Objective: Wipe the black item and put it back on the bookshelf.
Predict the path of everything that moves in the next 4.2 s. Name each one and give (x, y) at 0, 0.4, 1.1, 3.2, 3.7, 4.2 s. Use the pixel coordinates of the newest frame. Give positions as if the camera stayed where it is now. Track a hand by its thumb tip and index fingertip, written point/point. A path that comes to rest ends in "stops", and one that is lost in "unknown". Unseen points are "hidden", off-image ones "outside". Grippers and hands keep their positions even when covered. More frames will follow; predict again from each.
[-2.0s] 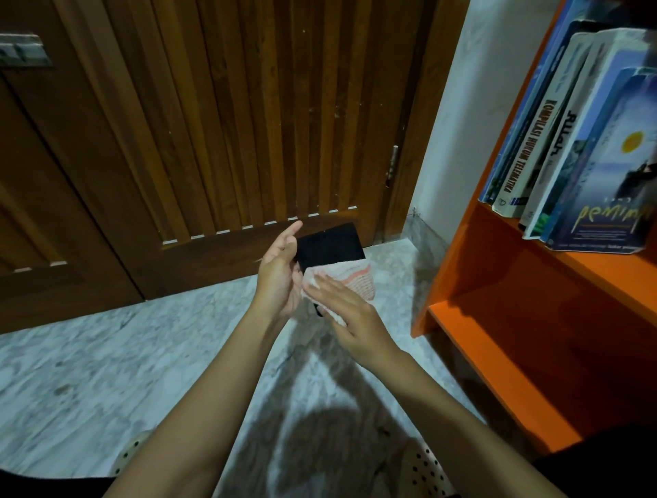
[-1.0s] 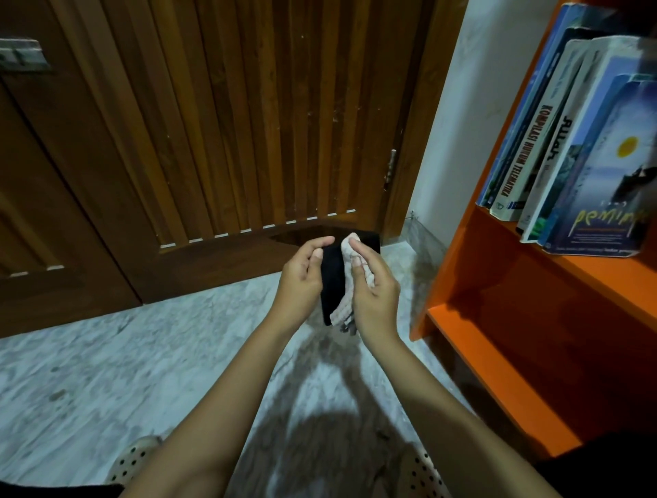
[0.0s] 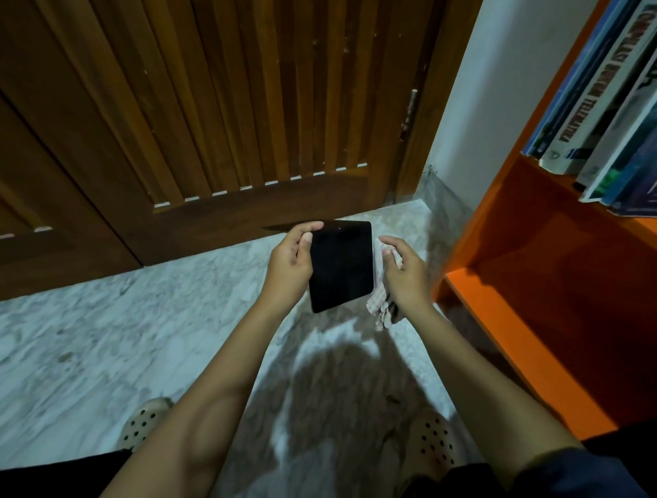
black L-shaped metal bookend: (340, 265) (321, 290) (321, 289) hidden hidden outside
pale pink checked rag: (381, 287) (362, 339) (351, 365) stops
bunch of paperback books: (606, 108) (606, 108) (606, 108) hidden (649, 90) (636, 79)
left hand: (307, 233)/(323, 226) (298, 264)/(308, 261) (297, 259)/(309, 256) unknown
right hand: (387, 246)/(378, 239) (356, 308)/(352, 304) (366, 306)/(360, 302) unknown

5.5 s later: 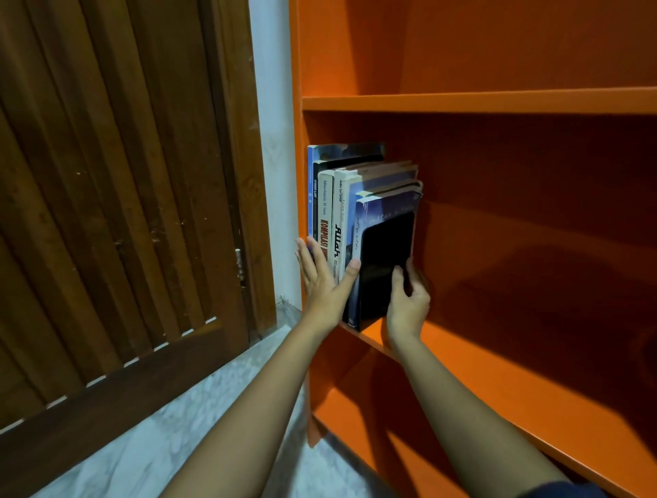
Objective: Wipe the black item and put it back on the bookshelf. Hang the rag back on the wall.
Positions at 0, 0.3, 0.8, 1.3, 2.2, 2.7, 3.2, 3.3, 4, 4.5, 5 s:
bunch of paperback books: (351, 231) (354, 244) (354, 244) (354, 244) (354, 244) (354, 244) hidden hidden hidden hidden hidden
left hand: (360, 259)/(310, 233) (353, 284)/(326, 259) outside outside outside unknown
right hand: (396, 269)/(403, 259) (364, 334)/(366, 323) outside outside outside unknown

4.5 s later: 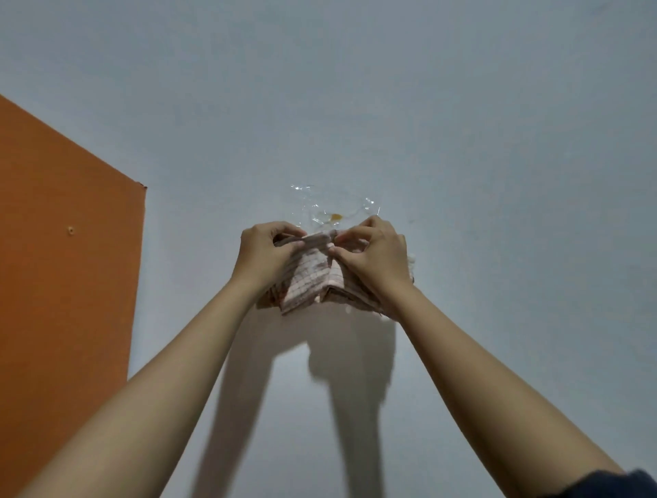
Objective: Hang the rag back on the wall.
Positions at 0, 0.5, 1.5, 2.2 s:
pale pink checked rag: (328, 275) (317, 280) (327, 289) (326, 288)
left hand: (302, 243)/(304, 235) (290, 244)/(291, 238) (317, 254)/(323, 244) (316, 259)/(325, 243)
right hand: (326, 245)/(332, 241) (316, 243)/(319, 243) (326, 249)/(326, 243) (325, 252)/(326, 244)

